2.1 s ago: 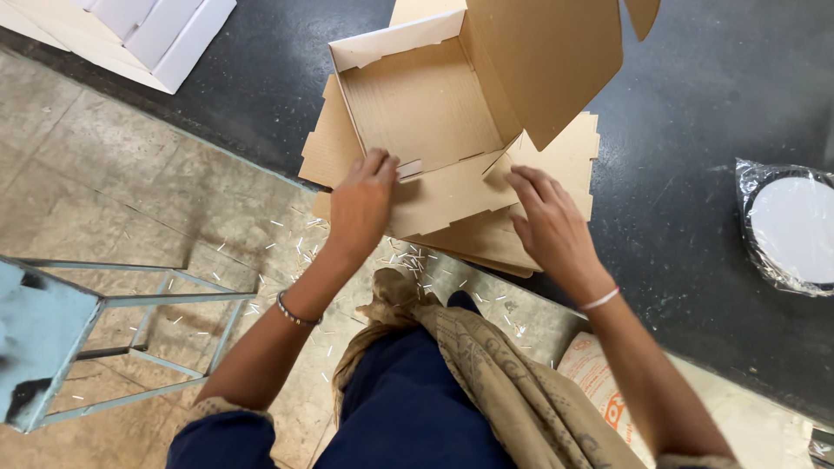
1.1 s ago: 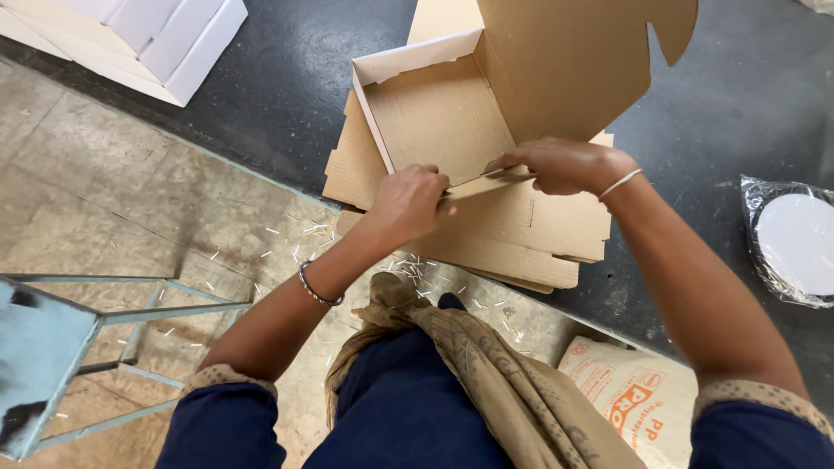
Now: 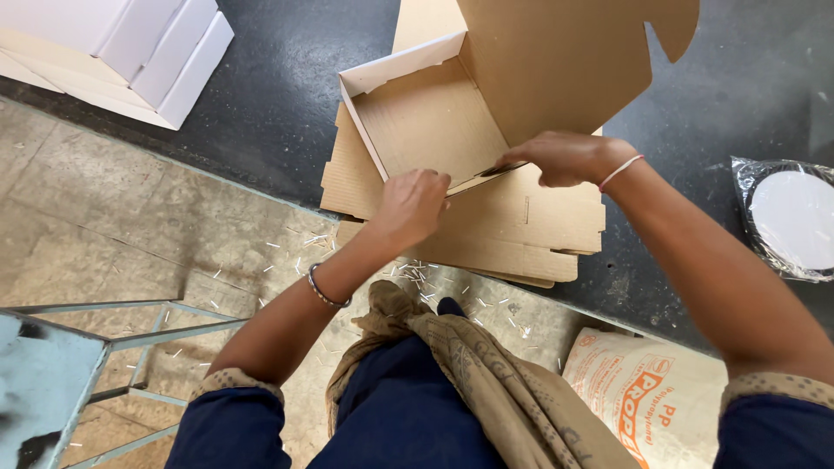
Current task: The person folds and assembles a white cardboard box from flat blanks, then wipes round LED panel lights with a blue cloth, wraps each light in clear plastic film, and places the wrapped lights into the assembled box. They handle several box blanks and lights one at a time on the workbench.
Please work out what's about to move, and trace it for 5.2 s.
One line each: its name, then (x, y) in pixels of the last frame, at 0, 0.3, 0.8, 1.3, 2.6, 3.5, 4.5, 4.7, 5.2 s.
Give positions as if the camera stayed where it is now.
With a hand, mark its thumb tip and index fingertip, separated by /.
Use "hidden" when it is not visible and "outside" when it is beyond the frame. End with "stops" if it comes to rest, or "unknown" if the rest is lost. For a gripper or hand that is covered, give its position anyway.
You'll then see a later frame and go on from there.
white cardboard box: (427, 117) (433, 120) (424, 111) (421, 118) (461, 162) (459, 153) (479, 143) (478, 144) (481, 163)
plastic-wrapped round LED light: (791, 219) (791, 219) (791, 219) (791, 219) (814, 219) (591, 181) (470, 168) (470, 168) hidden
left hand: (447, 201)/(438, 194) (437, 179)/(432, 158) (443, 181)/(440, 170) (460, 179)/(445, 183) (410, 144)/(374, 114) (410, 92)/(407, 94) outside outside (394, 141)/(415, 128)
right hand: (544, 177)/(499, 162) (517, 140)/(489, 136) (502, 161)/(478, 151) (474, 186)/(477, 168) (761, 238)/(778, 240) (677, 165)/(660, 157) (629, 27)/(650, 30) (609, 45)/(623, 37) (567, 180)/(553, 164)

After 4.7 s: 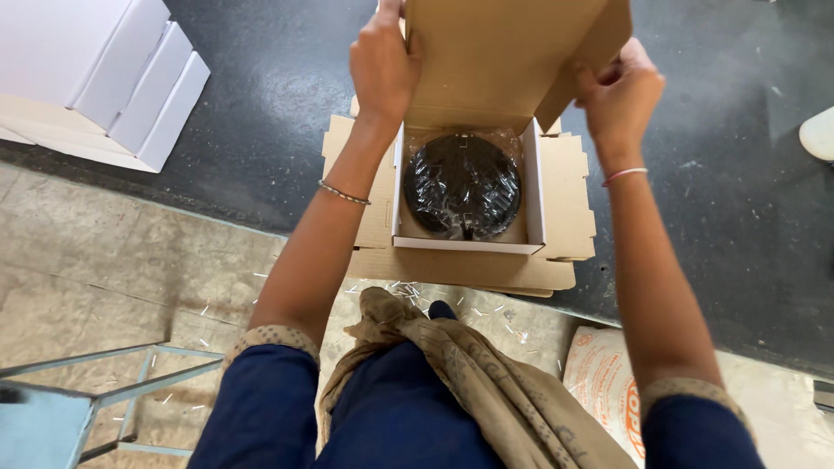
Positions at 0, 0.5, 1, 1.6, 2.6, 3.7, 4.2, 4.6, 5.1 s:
white cardboard box: (467, 163) (472, 182) (467, 178) (478, 91) (485, 76) (487, 83) stops
left hand: (412, 30)/(397, 3) (387, 167)/(406, 153) (411, 254)/(410, 181) (417, 50)/(397, 25) outside (413, 39)/(410, 25) (419, 50)/(398, 46) (421, 35)/(404, 39) (403, 123)/(392, 109)
right hand: (581, 64)/(593, 56) (555, 191)/(540, 177) (529, 260)/(531, 194) (585, 51)/(606, 32) (612, 18)/(611, 0) (583, 90)/(597, 56) (613, 99)/(590, 126) (467, 225)/(457, 219) (524, 157)/(519, 171)

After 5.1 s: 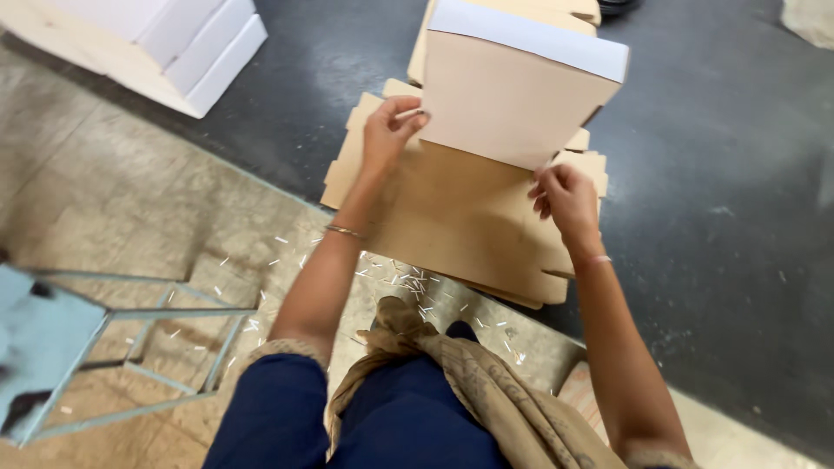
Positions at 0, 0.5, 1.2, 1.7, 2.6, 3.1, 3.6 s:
white cardboard box: (511, 89) (511, 89) (479, 204) (370, 89) outside outside outside
stack of flat cardboard blanks: (463, 195) (463, 195) (463, 195) (463, 195) (463, 195) (463, 195) (447, 161)
left hand: (427, 112)/(420, 97) (375, 113)/(376, 112) (422, 237)/(410, 235) (253, 121)/(221, 110) outside outside (325, 172)/(319, 144)
right hand: (540, 168)/(533, 181) (525, 177)/(523, 155) (587, 184)/(576, 187) (431, 98)/(461, 63) outside outside (541, 190)/(578, 186)

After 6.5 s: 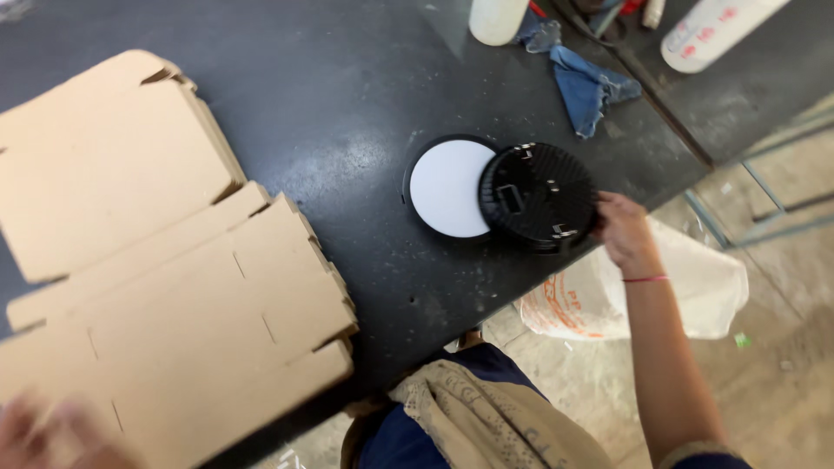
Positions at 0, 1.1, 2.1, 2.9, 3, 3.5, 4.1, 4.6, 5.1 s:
round black-rimmed LED light: (452, 186) (419, 230) (446, 222) (446, 222) (446, 222) (446, 222) (448, 214) stops
round black-rimmed LED light: (537, 195) (469, 90) stops
blue cloth: (586, 89) (579, 85) (745, 12) (763, 123) (766, 124) (793, 6) (535, 138) (468, 195) (451, 238)
white plastic bottle with red print: (717, 29) (717, 29) (710, 29) outside outside (727, 18) (700, 53) stops
left hand: (87, 383)/(50, 373) (387, 278)/(361, 266) (366, 312)/(351, 302) (391, 277)/(382, 266) (391, 279)/(382, 268) (383, 318)/(374, 308) (409, 263)/(386, 253) (432, 256)/(397, 236) (438, 259)/(400, 236)
right hand: (600, 198)/(591, 190) (564, 90)/(558, 68) outside (775, 80)/(761, 85) (774, 77)/(762, 79) outside (555, 120)/(550, 112) (469, 213)/(443, 199) (466, 234)/(434, 225)

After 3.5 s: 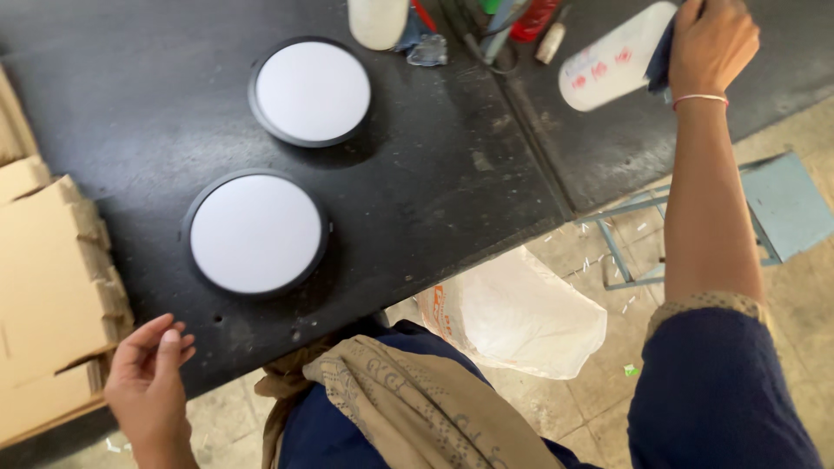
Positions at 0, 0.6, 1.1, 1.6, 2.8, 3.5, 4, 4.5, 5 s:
round black-rimmed LED light: (255, 233) (259, 225) (267, 226) (270, 222) (276, 198) (274, 189) (271, 199) (273, 202) (281, 196)
blue cloth: (662, 63) (361, 159) (287, 209) (265, 252) (273, 259) (320, 178) (272, 246) (320, 184) (228, 239)
white plastic bottle with red print: (615, 63) (573, 88) stops
left hand: (171, 333)/(166, 319) (224, 272)/(207, 256) (252, 268)/(225, 239) (260, 271)/(228, 239) (254, 271)/(237, 240) (237, 229)/(214, 196) (247, 255)/(213, 220) (250, 254)/(212, 219) (229, 244)/(223, 219)
right hand: (703, 4)/(709, 12) (375, 140)/(375, 130) (293, 226)/(260, 207) (287, 248)/(248, 234) (292, 273)/(253, 263) (341, 193)/(311, 178) (285, 262)/(253, 247) (327, 197)/(306, 165) (252, 261)/(211, 242)

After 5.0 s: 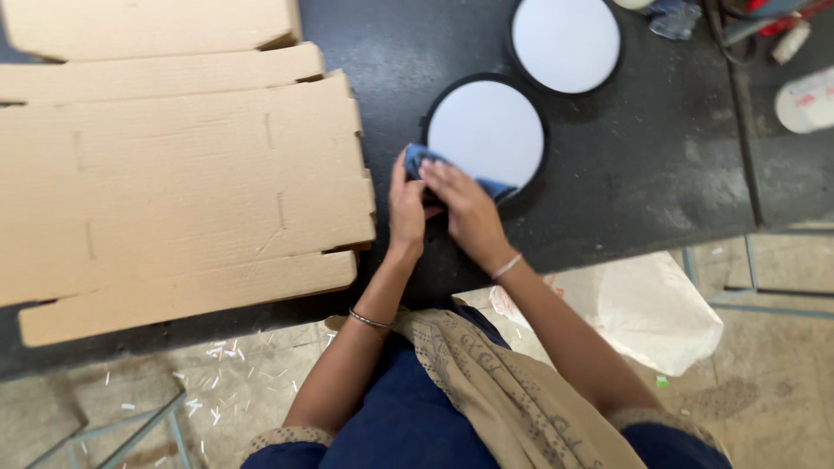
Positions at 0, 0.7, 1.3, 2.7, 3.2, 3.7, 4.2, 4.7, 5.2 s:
round black-rimmed LED light: (485, 138) (475, 141) (464, 138) (458, 111) stops
round black-rimmed LED light: (566, 40) (566, 40) (566, 40) (596, 133) stops
blue cloth: (443, 169) (521, 174) (486, 224) (545, 115) (574, 88) (616, 161) (614, 148) (616, 95) (602, 200)
left hand: (426, 172)/(419, 146) (438, 176)/(411, 140) (423, 170)/(400, 139) (543, 176)/(530, 173) (545, 173)/(516, 141) (539, 166)/(515, 140) stops
right hand: (453, 195)/(429, 168) (540, 179)/(521, 162) (506, 235)/(483, 224) (561, 131)/(534, 110) (581, 115)/(560, 86) (619, 170)/(598, 150) (606, 160)/(586, 141) (620, 109)/(601, 82) (606, 214)/(587, 189)

